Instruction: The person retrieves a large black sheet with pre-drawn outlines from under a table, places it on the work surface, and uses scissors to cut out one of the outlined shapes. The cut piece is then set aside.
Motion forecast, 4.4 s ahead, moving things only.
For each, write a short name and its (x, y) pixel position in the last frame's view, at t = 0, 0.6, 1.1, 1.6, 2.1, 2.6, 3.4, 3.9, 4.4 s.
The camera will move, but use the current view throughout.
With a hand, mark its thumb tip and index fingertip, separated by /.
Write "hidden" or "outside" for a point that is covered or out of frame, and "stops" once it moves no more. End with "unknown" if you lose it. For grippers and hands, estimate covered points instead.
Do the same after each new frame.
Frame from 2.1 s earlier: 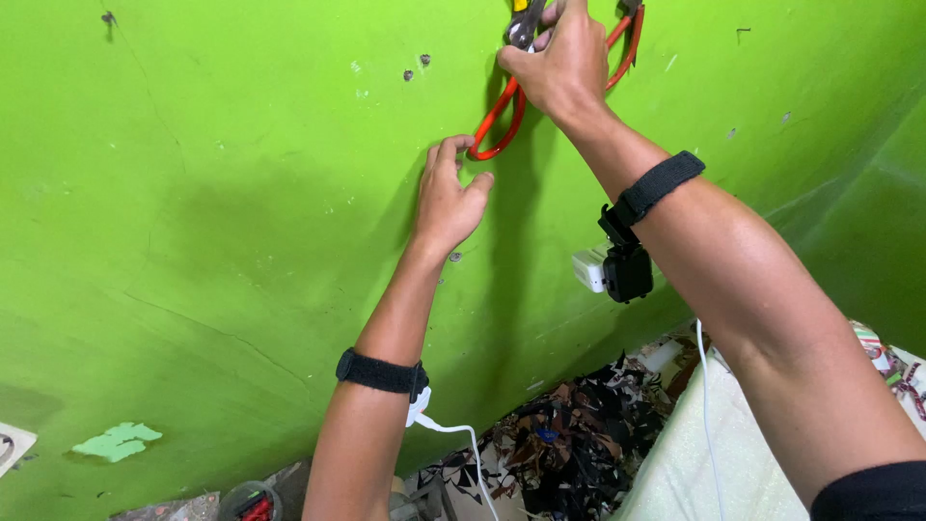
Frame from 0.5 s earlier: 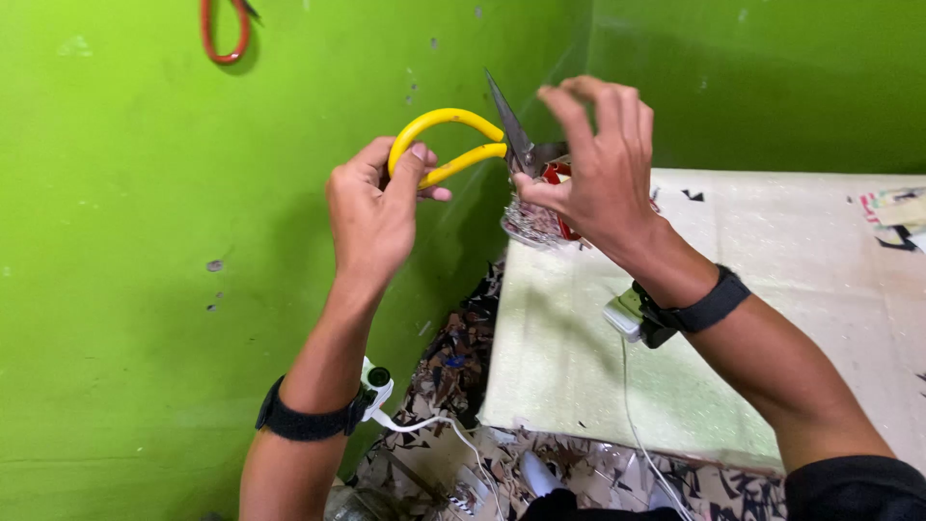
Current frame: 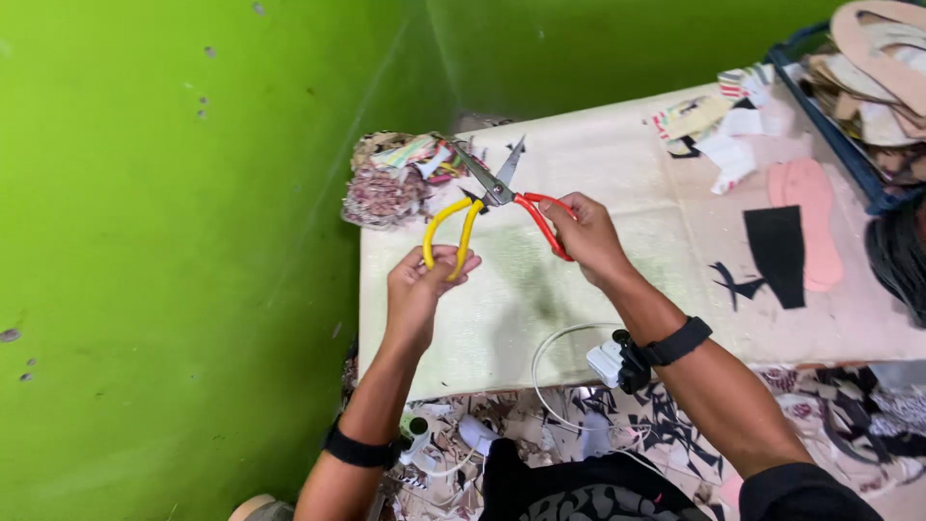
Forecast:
scissors with red and yellow handles: (496, 201) (593, 381) (540, 437) (601, 404) (624, 379) (620, 372) (661, 357) (710, 410) hidden
left hand: (449, 259)/(453, 251) (578, 386)/(571, 366) (536, 416)/(539, 422) (556, 429)/(551, 408) (568, 406)/(570, 406) (586, 407)/(590, 405) (633, 372)/(627, 362) (727, 406)/(727, 395) outside
right hand: (541, 210)/(550, 221) (594, 390)/(607, 386) (580, 464)/(565, 448) (611, 428)/(614, 432) (627, 397)/(636, 375) (639, 395)/(643, 379) (672, 399)/(672, 383) outside unknown

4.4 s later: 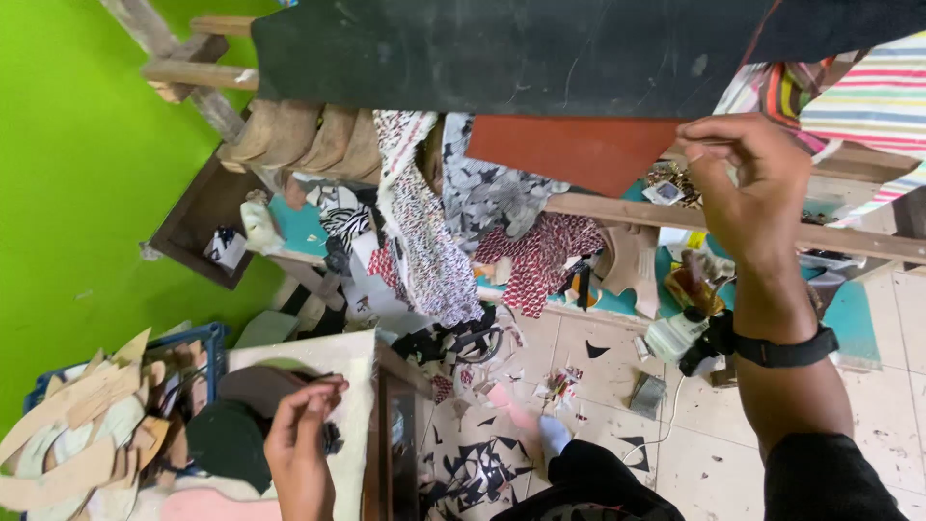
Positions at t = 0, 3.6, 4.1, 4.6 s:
large black sheet with drawn outlines: (506, 51) (148, 418) outside outside
left hand: (320, 394)/(330, 393) outside outside outside

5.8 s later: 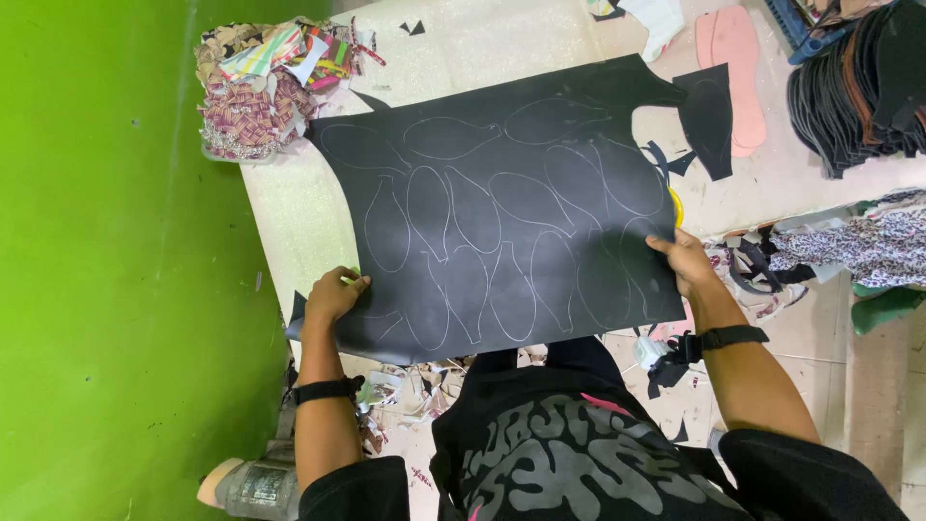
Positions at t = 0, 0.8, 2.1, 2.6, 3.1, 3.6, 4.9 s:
scissors with red and yellow handles: (676, 207) (676, 207) (676, 207) (676, 207) (676, 207) (676, 207) (596, 233)
large black sheet with drawn outlines: (495, 214) (492, 237) (480, 202) (492, 218) (483, 215) (514, 218) (536, 171)
left hand: (368, 280)/(354, 277) (325, 305)/(324, 298) (367, 287)/(366, 282) (393, 296)/(375, 291) (386, 288)/(384, 286) (318, 290)/(308, 288) (472, 317)/(450, 324)
right hand: (650, 238)/(647, 227) (676, 261)/(672, 254) (629, 228)/(629, 215) (637, 258)/(637, 237) (634, 243)/(639, 208) (628, 270)/(621, 257) (645, 262)/(658, 248)

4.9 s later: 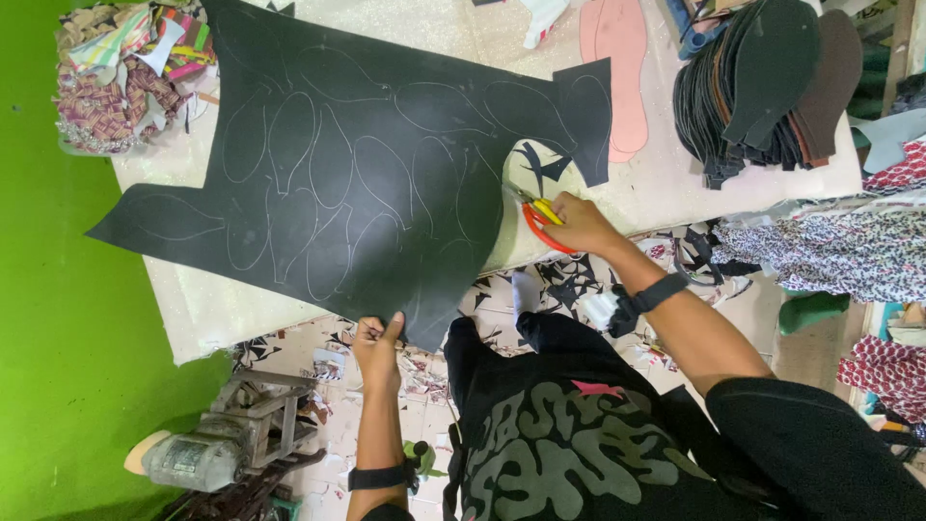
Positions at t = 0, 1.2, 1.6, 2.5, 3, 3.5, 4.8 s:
scissors with red and yellow handles: (532, 207) (578, 147) (554, 168) (498, 295) (480, 319) (461, 336) (447, 342)
large black sheet with drawn outlines: (362, 181) (333, 205) (289, 259) stops
small black piece with one sole outline: (584, 117) (552, 128) (535, 191) (350, 226) (335, 218) (324, 213) (305, 223)
left hand: (399, 318)/(380, 330) (391, 309)/(386, 309) (423, 279)/(434, 275) (406, 236)/(382, 217) (396, 237)/(390, 225) (397, 237)/(387, 223) (394, 242)/(383, 222)
right hand: (544, 230)/(555, 214) (562, 180)/(596, 169) (556, 201)/(572, 183) (546, 286)/(518, 271) (528, 326)/(501, 290) (524, 327)/(489, 297) (515, 325)/(483, 304)

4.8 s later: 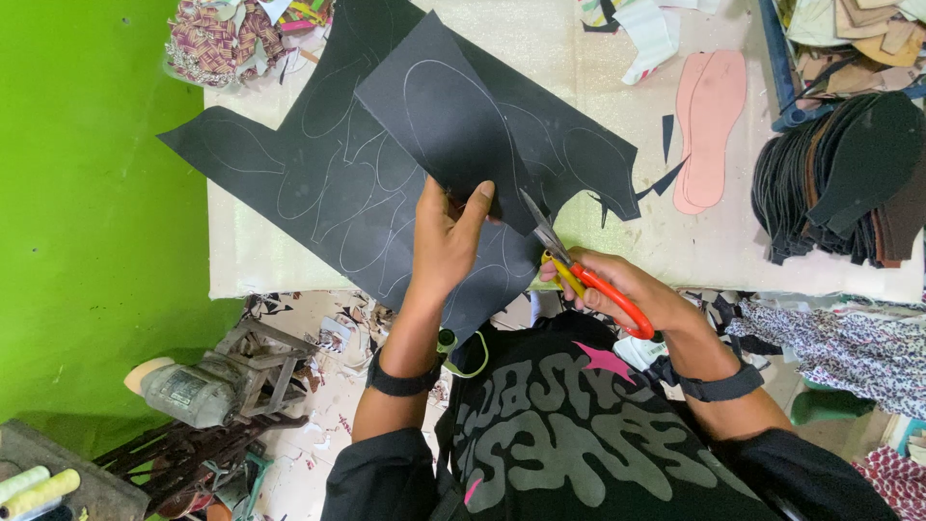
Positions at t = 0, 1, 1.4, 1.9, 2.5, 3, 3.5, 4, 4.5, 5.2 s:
small black piece with one sole outline: (444, 123) (436, 129) (437, 132) (430, 134) (458, 145) (449, 143) (447, 148) (444, 153) (437, 160) (437, 162)
left hand: (488, 186)/(482, 164) (477, 187)/(466, 160) (478, 189)/(467, 162) (473, 190)/(463, 166) (498, 200)/(487, 168) (492, 198)/(481, 173) (490, 197)/(476, 172) (489, 200)/(474, 177) (485, 202)/(465, 177) (483, 199)/(463, 174)
right hand: (577, 299)/(544, 276) (574, 296)/(551, 284) (570, 293)/(558, 289) (565, 293)/(558, 293) (584, 287)/(543, 277) (581, 283)/(537, 279) (576, 283)/(539, 281) (572, 283)/(539, 282) (558, 278)/(540, 281) (555, 273)/(545, 279)

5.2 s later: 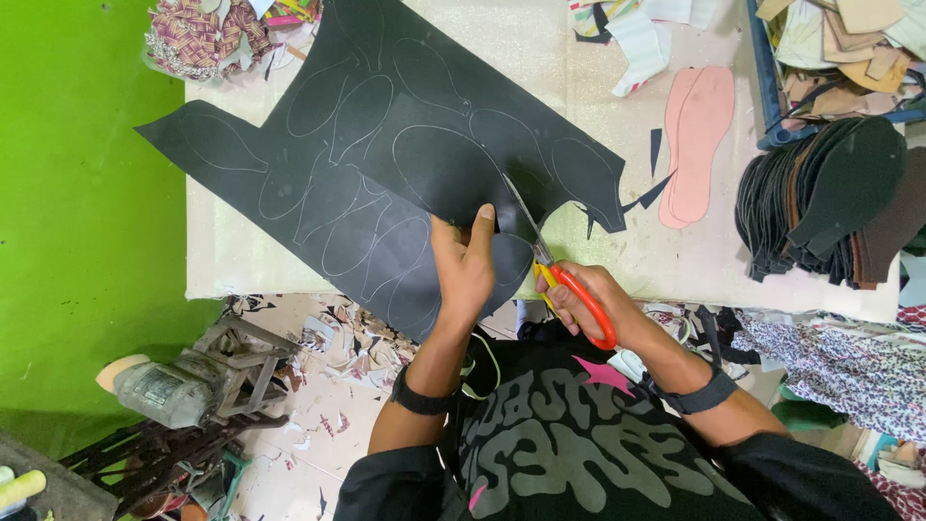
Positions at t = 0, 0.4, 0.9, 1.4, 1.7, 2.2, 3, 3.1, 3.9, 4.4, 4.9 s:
small black piece with one sole outline: (444, 169) (446, 174) (456, 180) (459, 188) (460, 188) (455, 189) (454, 191) (456, 190) stops
left hand: (488, 209)/(469, 183) (487, 211)/(470, 189) (477, 201)/(490, 216) (496, 208)/(507, 219) (497, 210)/(504, 217) (493, 209)/(499, 216) (489, 211)/(496, 216) (487, 209)/(489, 204) stops
right hand: (553, 288)/(543, 292) (553, 291)/(545, 294) (562, 292)/(552, 298) (572, 281)/(536, 281) (572, 283)/(539, 282) (563, 276)/(539, 282) (555, 277)/(549, 286) (552, 276)/(548, 286) (560, 270)/(538, 276) stops

